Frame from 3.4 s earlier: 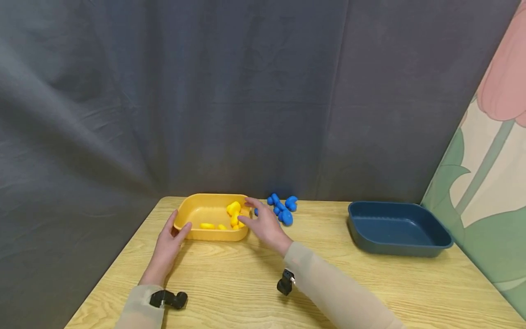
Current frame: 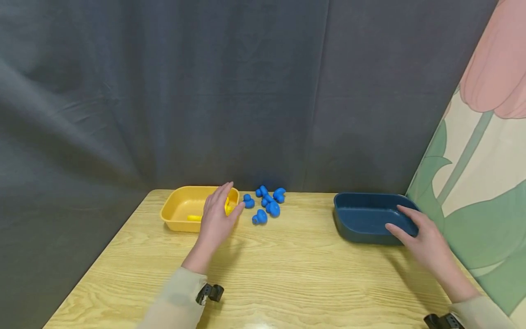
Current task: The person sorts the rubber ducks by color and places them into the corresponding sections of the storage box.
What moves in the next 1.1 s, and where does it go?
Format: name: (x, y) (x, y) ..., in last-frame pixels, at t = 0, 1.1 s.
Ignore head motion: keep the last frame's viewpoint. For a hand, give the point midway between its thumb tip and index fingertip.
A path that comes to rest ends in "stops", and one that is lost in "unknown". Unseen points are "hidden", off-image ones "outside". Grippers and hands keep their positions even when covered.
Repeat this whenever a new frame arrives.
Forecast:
left hand: (244, 194) (271, 207)
right hand: (398, 216) (418, 221)

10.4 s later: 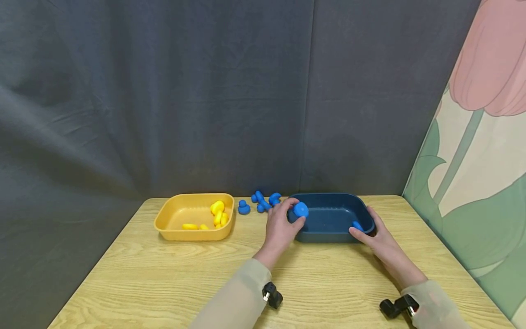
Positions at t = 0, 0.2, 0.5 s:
blue rubber duck: (301, 210) (302, 210) (314, 227)

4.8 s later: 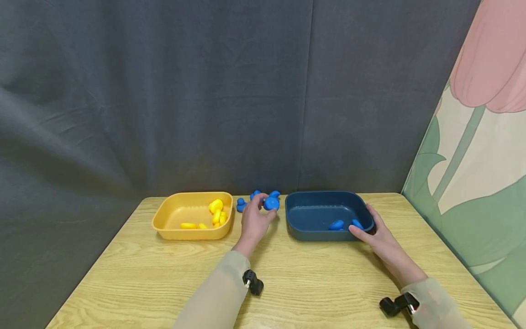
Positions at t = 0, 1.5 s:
blue rubber duck: (271, 203) (305, 208)
left hand: (278, 203) (312, 208)

